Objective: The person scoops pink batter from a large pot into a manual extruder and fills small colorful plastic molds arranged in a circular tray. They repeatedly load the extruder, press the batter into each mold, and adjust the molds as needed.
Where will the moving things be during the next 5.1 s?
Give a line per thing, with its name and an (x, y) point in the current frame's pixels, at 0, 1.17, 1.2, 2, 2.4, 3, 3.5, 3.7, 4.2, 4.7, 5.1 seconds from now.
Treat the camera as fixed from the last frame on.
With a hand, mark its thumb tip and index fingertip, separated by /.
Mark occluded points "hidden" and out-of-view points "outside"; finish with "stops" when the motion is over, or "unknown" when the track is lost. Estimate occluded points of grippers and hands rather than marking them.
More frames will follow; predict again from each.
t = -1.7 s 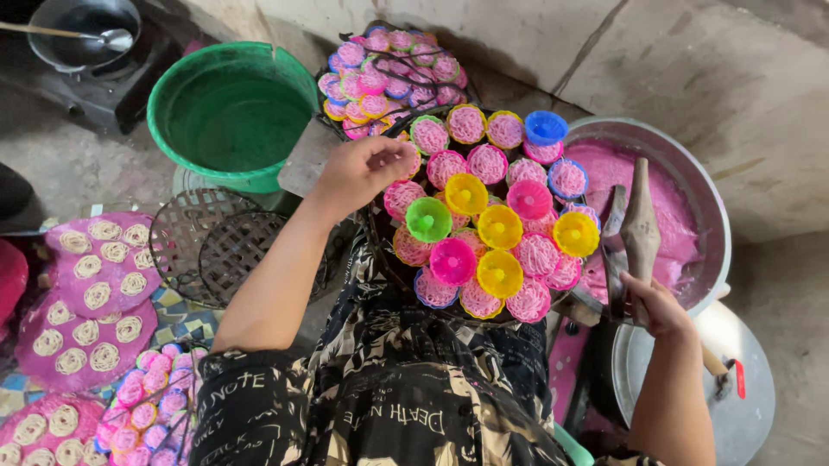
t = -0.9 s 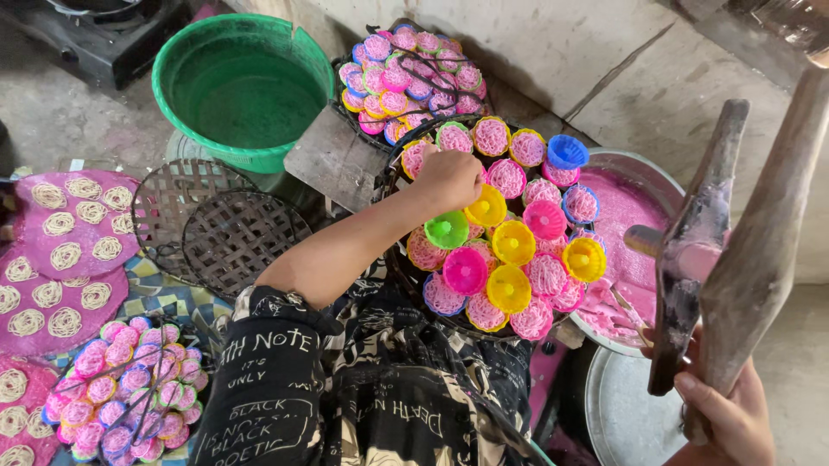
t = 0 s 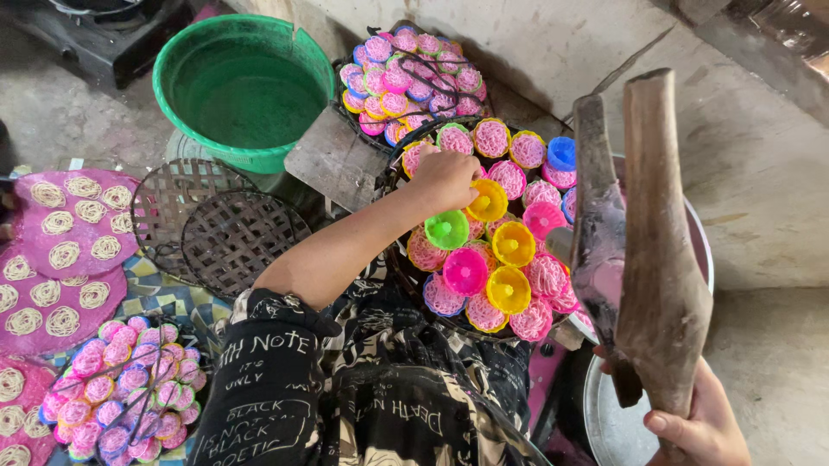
wooden extruder half with metal barrel: (598, 252) (593, 239) (592, 238) (519, 209) (498, 216) (492, 216) (490, 217) (510, 191) (539, 192) (522, 175) (534, 180)
wooden extruder plunger with white piston: (663, 278) (664, 249) (663, 248) (584, 192) (550, 201) (532, 208) (527, 210) (555, 186) (574, 184) (550, 168) (567, 175)
left hand: (474, 195)/(473, 178) (488, 198)/(490, 176) (491, 195)/(489, 175) (453, 12)/outside (394, 20)/(486, 5) (390, 29)/(474, 26) (388, 14)/(479, 10) outside (447, 7)/outside (430, 2)/(504, 1) (476, 33)/(545, 59)
right hand: (650, 415)/(639, 330) (654, 401)/(616, 331) (653, 400)/(614, 329) (655, 250)/(554, 281) (616, 256)/(563, 267) (588, 262)/(560, 282) (582, 268)/(550, 284) (616, 261)/(566, 267) (626, 228)/(600, 264) (596, 215)/(584, 237) (607, 234)/(590, 248)

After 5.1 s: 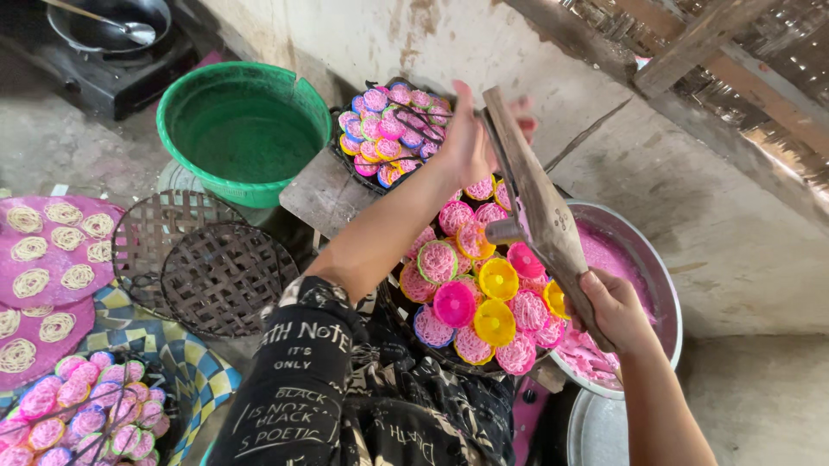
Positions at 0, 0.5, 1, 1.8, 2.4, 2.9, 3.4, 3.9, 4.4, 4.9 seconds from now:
wooden extruder half with metal barrel: (517, 223) (520, 209) (512, 211) (554, 355) (520, 199) (500, 187) (531, 188) (532, 198) (522, 206) (519, 215)
wooden extruder plunger with white piston: (547, 220) (548, 212) (548, 218) (655, 400) (661, 301) (618, 285) (633, 282) (632, 288) (628, 295) (634, 304)
wooden-handled batter spatula: (639, 401) (639, 401) (639, 401) (639, 401) (648, 401) (654, 401) (653, 393) (647, 414) (617, 393) (614, 386)
left hand: (466, 93)/(525, 118) (484, 208)/(474, 222) (501, 232)/(511, 187) (518, 347)/(521, 334) (556, 242)/(562, 216) (530, 234)/(524, 207) (559, 236)/(547, 209) (559, 248)/(548, 224) (547, 261)/(550, 232) (546, 270)/(553, 240)
right hand: (584, 275)/(569, 288) (571, 270)/(551, 287) (567, 284)/(544, 295) (670, 369)/(728, 327) (670, 373)/(697, 342) (625, 369)/(627, 373) (631, 389)/(631, 397) (612, 401)/(614, 409) (592, 382)/(596, 390) (585, 378)/(589, 380)

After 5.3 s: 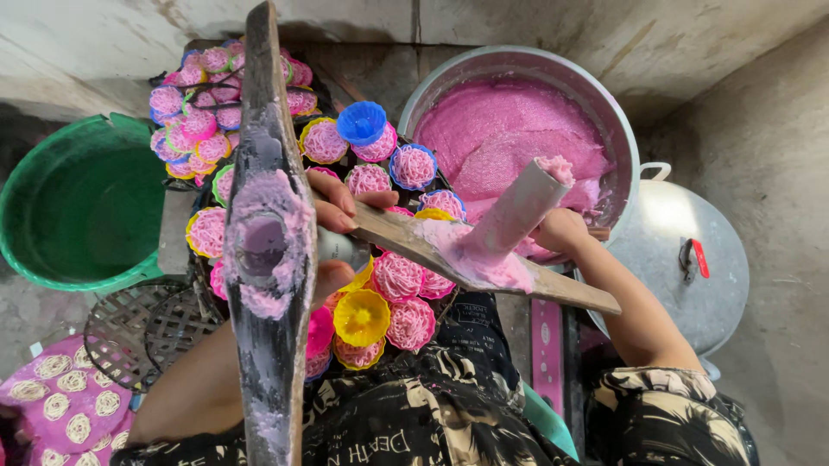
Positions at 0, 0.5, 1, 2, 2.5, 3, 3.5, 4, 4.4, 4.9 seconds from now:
wooden extruder half with metal barrel: (267, 243) (257, 261) (212, 307) (517, 228) (533, 235) (518, 182) (539, 213) (478, 182) (516, 195) (527, 206)
wooden extruder plunger with white piston: (482, 254) (474, 269) (443, 293) (543, 280) (490, 309) (493, 271) (486, 284) (506, 276) (491, 275) (486, 287)
wooden-handled batter spatula: (576, 233) (624, 236) (595, 264) (581, 235) (767, 264) (803, 311) (701, 297) (643, 250) (731, 287) (707, 295)
left hand: (354, 277)/(343, 233) (347, 294)/(339, 251) (315, 329)/(304, 278) (510, 206)/(512, 188) (530, 241)/(525, 208) (511, 191)/(499, 173) (525, 215)/(516, 194) (499, 201)/(512, 168) (513, 197)/(509, 174) (519, 218)/(510, 194)
right hand: (527, 232)/(539, 228) (587, 238)/(590, 230) (549, 262)/(559, 266) (625, 259)/(592, 258) (718, 271)/(713, 220) (784, 309)/(824, 266) (640, 278)/(631, 245) (635, 249)/(666, 228) (713, 282)/(737, 246) (603, 265)/(596, 239)

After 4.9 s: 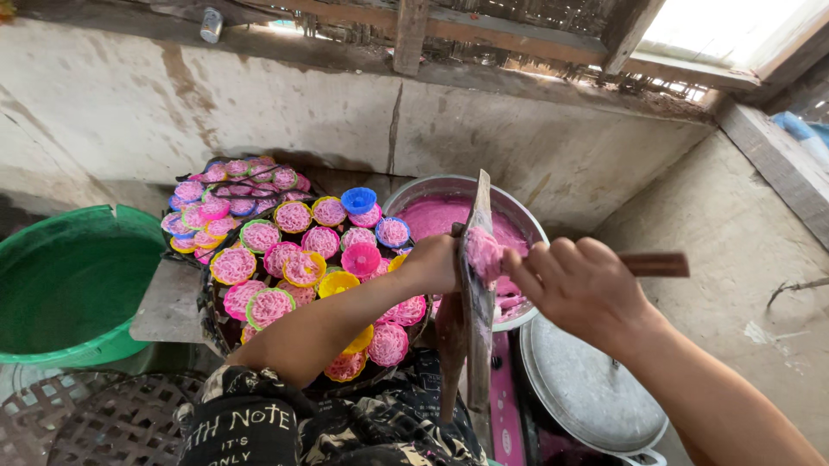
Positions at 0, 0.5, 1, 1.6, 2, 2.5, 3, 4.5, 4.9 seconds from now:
wooden extruder half with metal barrel: (478, 269) (480, 257) (472, 253) (445, 237) (440, 237) (364, 182) (321, 270) (346, 252) (358, 226)
wooden extruder plunger with white piston: (449, 339) (473, 316) (460, 328) (453, 346) (450, 324) (459, 273) (464, 256) (393, 201) (381, 191)
wooden-handled batter spatula: (583, 264) (525, 260) (551, 285) (521, 296) (528, 284) hidden hidden (479, 324) (479, 324)
left hand: (472, 277)/(465, 262) (473, 252)/(469, 240) (465, 258)/(459, 246) (446, 242)/(441, 231) (438, 241)/(437, 227) (410, 218)/(412, 193) (337, 294)/(348, 231) (214, 139)/(251, 51) (208, 117)/(264, 112)
right hand: (528, 268)/(521, 249) (546, 277)/(545, 262) (536, 285)/(553, 276) (524, 297)/(534, 280) (538, 292)/(541, 276) (521, 284)/(478, 272) (502, 287)/(427, 254) (471, 242)/(412, 280) (438, 212)/(416, 243)

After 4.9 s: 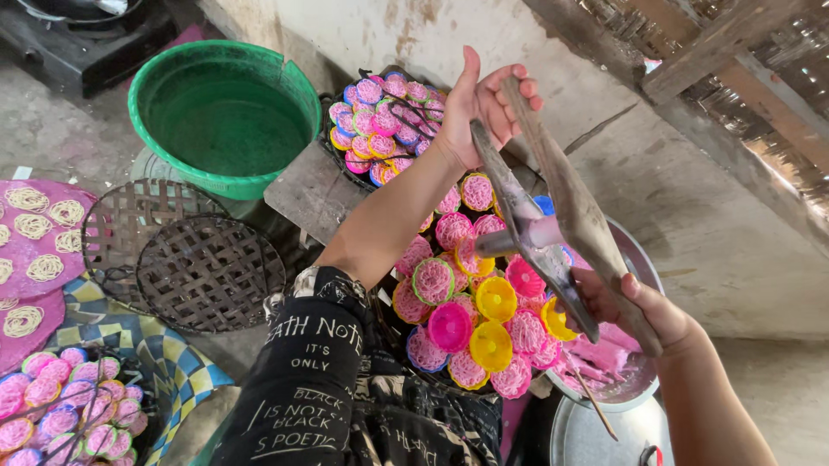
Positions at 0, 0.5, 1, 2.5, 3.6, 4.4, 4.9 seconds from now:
wooden extruder half with metal barrel: (531, 237) (521, 255) (517, 255) (495, 321) (462, 306) (694, 320) (596, 356)
wooden extruder plunger with white piston: (580, 220) (563, 241) (563, 248) (527, 312) (497, 307) (740, 341) outside
left hand: (463, 48)/(519, 73) (448, 66)/(492, 98) (450, 61)/(502, 96) (424, 126)/(487, 153) (382, 100)/(483, 113) (638, 337)/(639, 318) (534, 365)/(550, 344)
right hand: (629, 279)/(561, 278) (615, 306)/(579, 296) (614, 318)/(580, 315) (594, 391)/(568, 403) (536, 397)/(514, 371) (749, 314)/(801, 281) (734, 434)/(760, 425)

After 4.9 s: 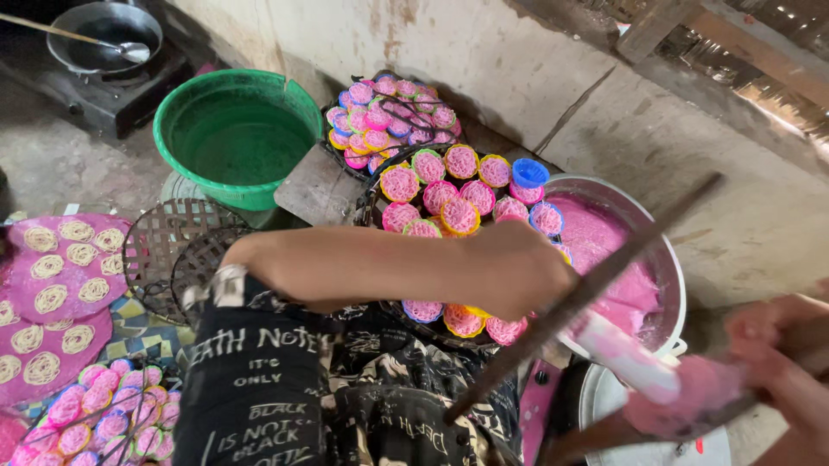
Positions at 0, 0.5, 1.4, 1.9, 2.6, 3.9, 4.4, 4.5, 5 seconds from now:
wooden extruder half with metal barrel: (586, 295) (439, 173) (298, 164) (292, 175) (329, 172) (343, 166) (417, 137) (452, 137) (531, 161)
wooden extruder plunger with white piston: (693, 399) (631, 248) (380, 181) (365, 191) (415, 211) (472, 245) (531, 228) (556, 229) (612, 243)
wooden-handled batter spatula: hidden hidden (635, 347) (657, 370) (623, 365) (655, 378) (603, 340) (596, 335) (631, 360)
left hand: (527, 311)/(542, 291) (491, 201)/(498, 173) (271, 153)/(293, 145) (275, 153)/(291, 141) (314, 160)/(324, 147) (364, 207)/(367, 186) (444, 185)/(442, 161) (478, 185)/(476, 160) (560, 202)/(570, 179)
right hand: (718, 343)/(745, 332) (696, 323)/(732, 302) (610, 345)/(606, 352) (613, 370)/(612, 373) (590, 364)/(593, 369) (611, 368)/(611, 367) (567, 333)/(572, 334) (560, 329)/(561, 326) (583, 353)/(582, 352)

